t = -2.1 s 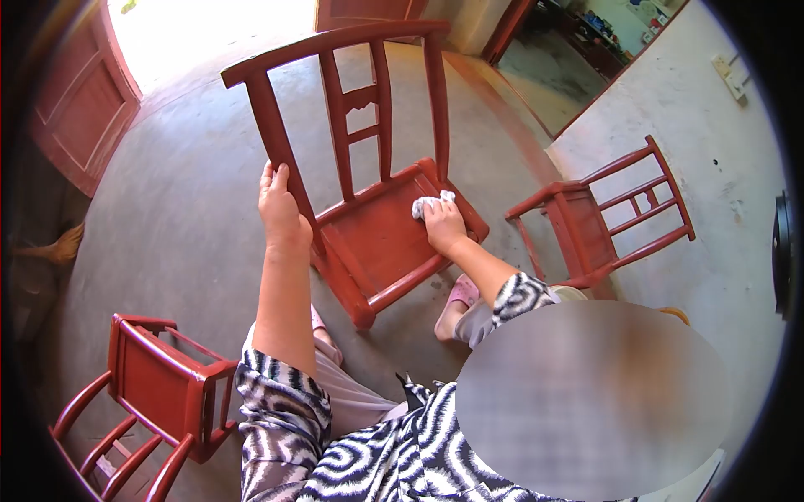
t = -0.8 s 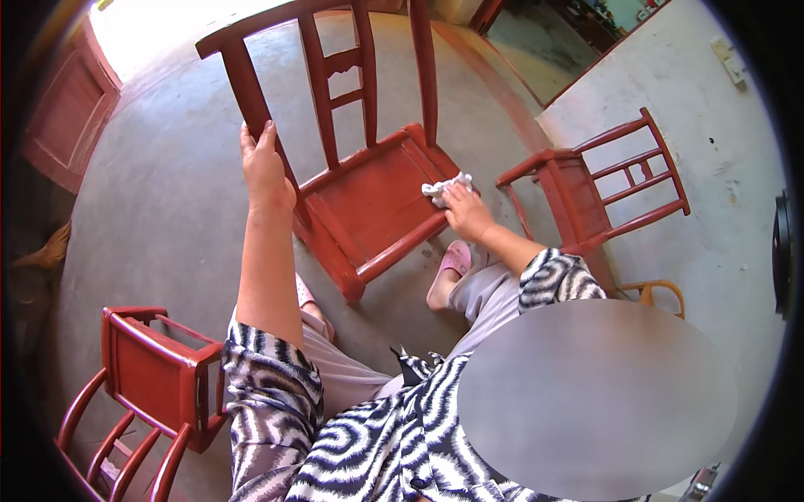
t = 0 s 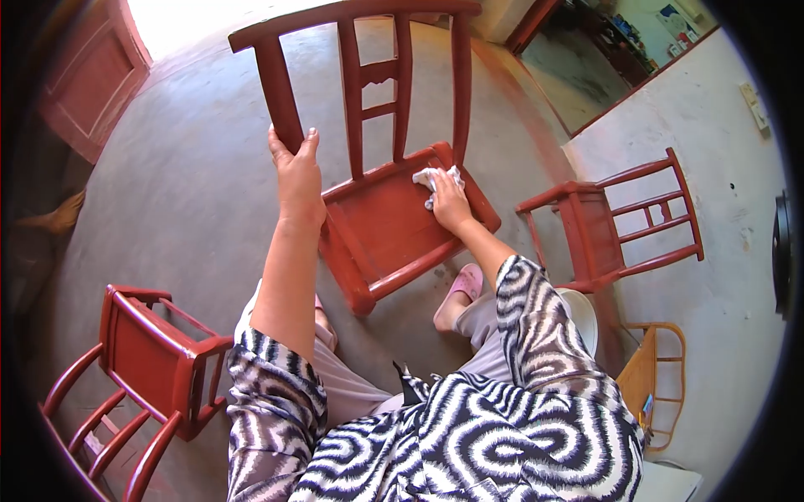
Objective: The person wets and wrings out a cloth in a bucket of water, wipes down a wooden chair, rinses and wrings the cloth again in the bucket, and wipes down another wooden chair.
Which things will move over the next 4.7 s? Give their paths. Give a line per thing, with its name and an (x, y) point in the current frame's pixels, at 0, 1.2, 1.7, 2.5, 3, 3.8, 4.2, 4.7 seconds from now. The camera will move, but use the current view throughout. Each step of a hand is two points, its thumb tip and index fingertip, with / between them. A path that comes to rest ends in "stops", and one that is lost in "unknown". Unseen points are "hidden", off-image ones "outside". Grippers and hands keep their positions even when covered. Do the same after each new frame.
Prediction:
red wooden chair: (381, 188) (381, 197) (379, 194) (378, 197) (385, 193) (402, 195) (404, 191) (398, 186)
white and blue cloth: (436, 179) (420, 254) (369, 275) (362, 255) (350, 255) (366, 289) (465, 225) (466, 198)
right hand: (434, 195)/(435, 173) (428, 256)/(426, 251) (371, 285)/(371, 271) (369, 270)/(364, 249) (341, 297)/(335, 288) (363, 315)/(356, 305) (460, 232)/(470, 219) (460, 191)/(471, 174)

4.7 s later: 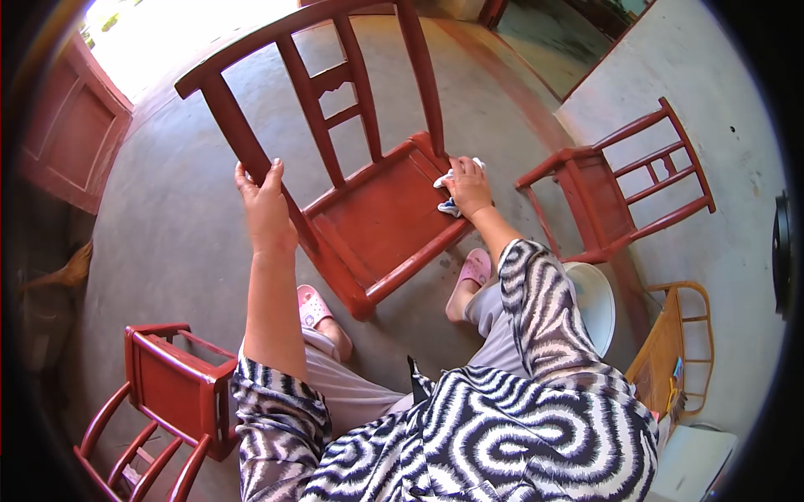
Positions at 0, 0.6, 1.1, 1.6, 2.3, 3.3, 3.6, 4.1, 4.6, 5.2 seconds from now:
red wooden chair: (368, 191) (357, 195) (354, 201) (354, 206) (354, 213) (344, 191) (354, 192) (358, 190) (365, 186) (360, 220)
white and blue cloth: (452, 186) (455, 202) (459, 191) (473, 183) (397, 260) (393, 41) (403, 58) (425, 150) (448, 140) (355, 158)
left hand: (276, 161)/(246, 160) (269, 162)/(250, 158) (271, 164)/(256, 156) (277, 159)/(261, 152) (283, 161)/(251, 156) (248, 151)/(235, 146) (247, 148)/(241, 148) (240, 152)/(235, 149) (188, 181)/(200, 186) (291, 114)/(281, 97)
right hand: (445, 179)/(453, 160) (459, 190)/(464, 173) (466, 173)/(475, 168) (493, 179)/(504, 183) (409, 265)/(416, 270) outside (402, 43)/(415, 33) (420, 134)/(433, 121) (431, 135)/(445, 106) (365, 168)/(363, 126)

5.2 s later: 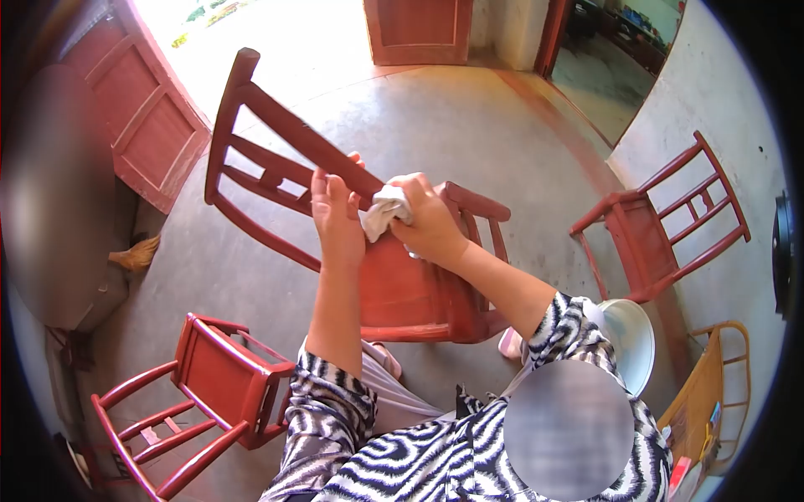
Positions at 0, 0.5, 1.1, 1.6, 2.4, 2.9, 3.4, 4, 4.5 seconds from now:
red wooden chair: (387, 257) (348, 276) (344, 279) (357, 278) (354, 284) (331, 285) (325, 291) (338, 298) (340, 284)
white and blue cloth: (387, 210) (445, 218) (440, 237) (372, 213) (494, 217) (351, 219) (371, 215) (358, 239) (368, 333)
left hand: (335, 177)/(332, 160) (267, 199)/(278, 202) (267, 202)/(280, 212) (267, 203)/(280, 206) (259, 210)/(277, 213) (256, 208)/(268, 217) (269, 204)/(278, 216) (273, 202)/(280, 209) (263, 197)/(269, 205)
right hand: (395, 217)/(393, 185) (443, 187)/(427, 149) (414, 183)/(418, 195) (389, 174)/(390, 198) (501, 169)/(503, 188) (349, 199)/(349, 187) (363, 215)/(379, 213) (361, 246)/(366, 230) (389, 341)/(379, 323)

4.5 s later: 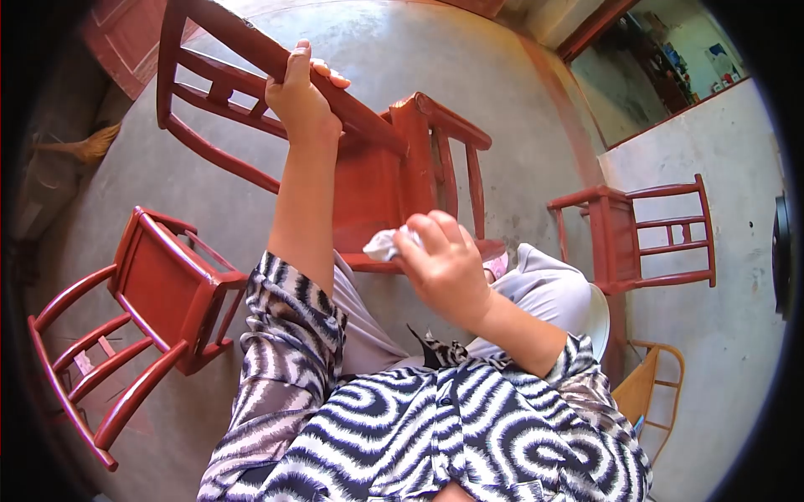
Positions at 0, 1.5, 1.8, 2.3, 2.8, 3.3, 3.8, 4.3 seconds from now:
white and blue cloth: (389, 243) (466, 145) (459, 188) (465, 160) (467, 221) (464, 214) (485, 197) (479, 149)
left hand: (306, 45)/(308, 57) (274, 51)/(288, 65) (286, 48)/(292, 67) (296, 49)/(299, 68) (292, 54)/(295, 74) (280, 52)/(283, 68) (281, 60)/(286, 80) (299, 57)/(300, 68)
right hand: (413, 257)/(408, 233) (474, 147)/(479, 141) (468, 197)/(470, 190) (473, 158)/(475, 157) (472, 217)/(468, 214) (460, 222)/(464, 207) (490, 186)/(486, 186) (479, 136)/(473, 149)

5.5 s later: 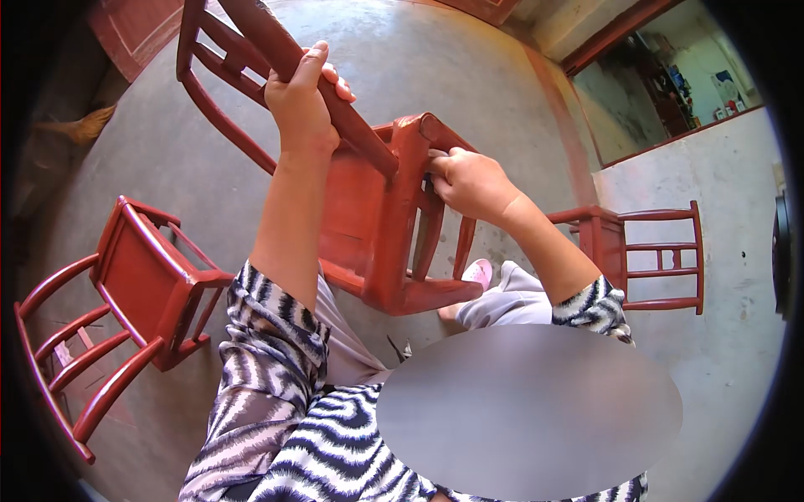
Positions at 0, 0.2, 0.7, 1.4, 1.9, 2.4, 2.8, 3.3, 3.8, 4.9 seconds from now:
white and blue cloth: (433, 169) (433, 183) (441, 182) (445, 218) (449, 219) (439, 232) (442, 229) (429, 244) (431, 257) (448, 235)
left hand: (325, 45)/(320, 53) (326, 51)/(317, 57) (336, 55)/(326, 58) (339, 61)/(328, 64) (340, 62)/(330, 62) (337, 62)/(328, 62) (341, 59)/(332, 61) (336, 60)/(324, 61) (332, 60)/(323, 61) unknown
right hand: (442, 177)/(429, 173) (443, 198)/(426, 190) (455, 188)/(445, 182) (461, 199)/(437, 183) (461, 206)/(431, 195) (450, 219)/(438, 203) (447, 216)/(425, 202) (447, 252)/(427, 233) (445, 267)/(429, 236) (453, 231)/(461, 220)

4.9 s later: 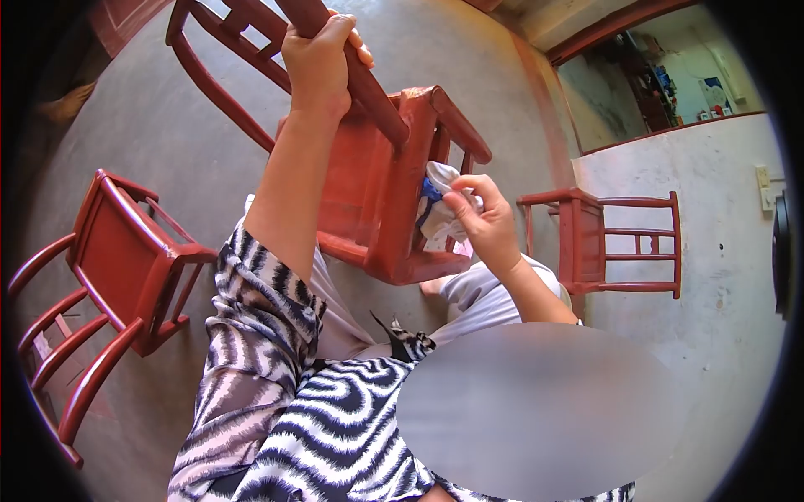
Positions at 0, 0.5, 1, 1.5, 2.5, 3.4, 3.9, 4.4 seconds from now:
red wooden chair: hidden (362, 154) (365, 148) (373, 147) (363, 151) (363, 161) (375, 174) (375, 176)
white and blue cloth: (442, 205) (425, 206) (431, 194) (440, 222) (438, 256) (446, 202) (458, 230) (455, 234)
right hand: (447, 201)/(456, 191) (427, 228)/(425, 205) (427, 214)/(431, 189) (440, 213)/(437, 188) (442, 248)/(422, 238) (446, 187)/(425, 180) (437, 208)/(433, 220) (450, 222)/(432, 200)

